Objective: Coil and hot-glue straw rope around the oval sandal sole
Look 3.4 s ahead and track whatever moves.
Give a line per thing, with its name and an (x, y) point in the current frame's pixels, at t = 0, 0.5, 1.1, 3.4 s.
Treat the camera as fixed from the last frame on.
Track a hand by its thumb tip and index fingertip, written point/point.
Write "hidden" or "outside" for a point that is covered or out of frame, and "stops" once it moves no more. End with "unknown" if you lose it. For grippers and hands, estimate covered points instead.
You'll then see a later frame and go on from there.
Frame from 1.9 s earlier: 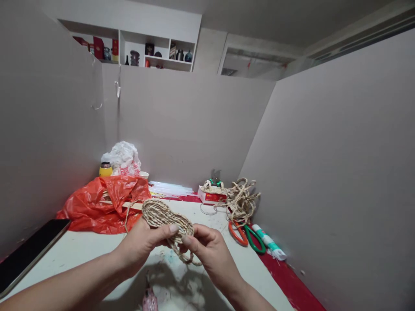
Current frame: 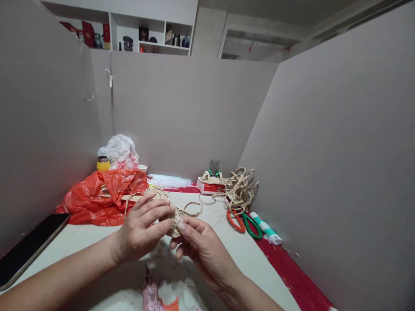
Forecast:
oval coiled straw rope sandal sole with loose tail: (165, 212) (158, 204) (141, 196) (129, 245)
pink hot glue gun: (152, 296) (152, 296) outside hidden
left hand: (160, 228)/(176, 229) (168, 207)/(173, 200) (157, 197)/(153, 196) (132, 245)/(143, 236)
right hand: (177, 222)/(171, 225) (171, 218)/(167, 220) outside/(165, 303) unknown

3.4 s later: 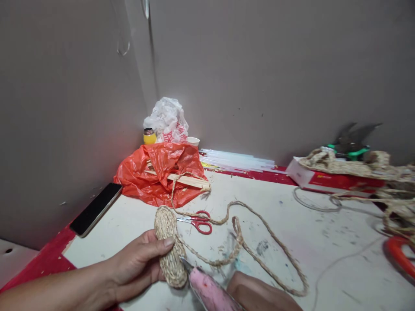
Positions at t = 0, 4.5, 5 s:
oval coiled straw rope sandal sole with loose tail: (170, 246) (167, 232) (166, 231)
left hand: (175, 246)/(190, 241) (168, 235)/(178, 223) (167, 235)/(177, 221)

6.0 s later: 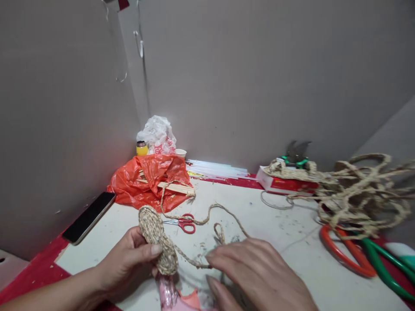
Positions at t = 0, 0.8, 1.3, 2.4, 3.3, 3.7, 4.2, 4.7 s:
oval coiled straw rope sandal sole with loose tail: (158, 240) (179, 248) (182, 250) (185, 241) (189, 223) (198, 206) (218, 193) (226, 198)
left hand: (164, 248)/(168, 257) (186, 256)/(189, 260) (191, 255)/(198, 255) (197, 243)/(202, 240) (206, 221)/(206, 225) (221, 206)/(220, 211) (251, 192)/(241, 186) (191, 197)/(195, 172)
right hand: (215, 274)/(208, 265) (223, 284)/(208, 282) (224, 282)/(209, 276) (227, 282)/(214, 281) (231, 275)/(225, 245) (230, 249)/(238, 220) (246, 226)/(258, 199) (266, 238)/(290, 207)

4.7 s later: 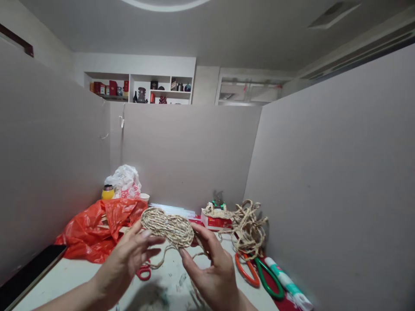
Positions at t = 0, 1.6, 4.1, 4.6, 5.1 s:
oval coiled straw rope sandal sole with loose tail: (167, 227) (146, 272) (150, 275) stops
pink hot glue gun: hidden hidden (196, 304) outside (200, 305)
left hand: (148, 227)/(153, 212) (159, 264)/(157, 256) (159, 280)/(158, 271) stops
right hand: (186, 251)/(190, 227) (171, 272)/(161, 256) outside outside outside/(176, 310)

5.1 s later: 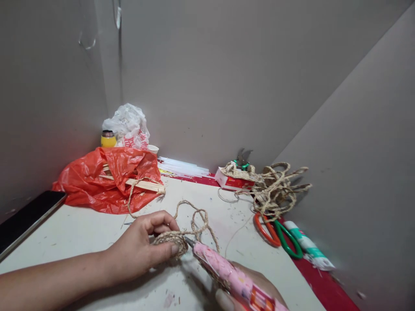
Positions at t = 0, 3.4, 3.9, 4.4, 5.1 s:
oval coiled straw rope sandal sole with loose tail: (169, 244) (160, 249) (156, 234) (143, 213) (113, 252)
pink hot glue gun: (233, 280) (227, 286) (205, 301) outside hidden
left hand: (178, 250)/(176, 241) (173, 228)/(167, 215) (171, 218)/(163, 206) (155, 215)/(153, 205) (145, 243)/(136, 216)
right hand: (208, 292)/(194, 268) (210, 295)/(207, 274) unknown

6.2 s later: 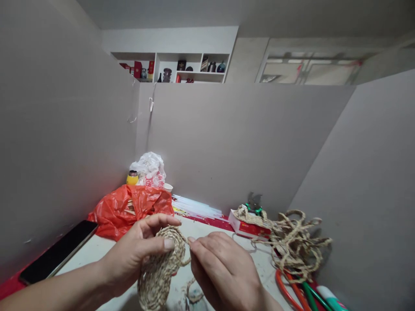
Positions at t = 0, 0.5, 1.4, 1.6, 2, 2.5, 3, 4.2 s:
oval coiled straw rope sandal sole with loose tail: (160, 266) (161, 265) (163, 263) (163, 263) (164, 262) (162, 262) (162, 253) (168, 254)
left hand: (177, 244)/(179, 225) (177, 243)/(179, 226) (174, 235)/(174, 222) (173, 235)/(173, 222) (172, 234)/(171, 221) (169, 229)/(167, 218) (164, 225)/(160, 214) (158, 210)/(169, 210)
right hand: (197, 255)/(185, 250) (197, 256)/(186, 249) (193, 263)/(186, 252) (191, 263)/(184, 248) (189, 262)/(181, 243) (184, 265)/(180, 251) (173, 264)/(177, 236) (181, 258)/(180, 231)

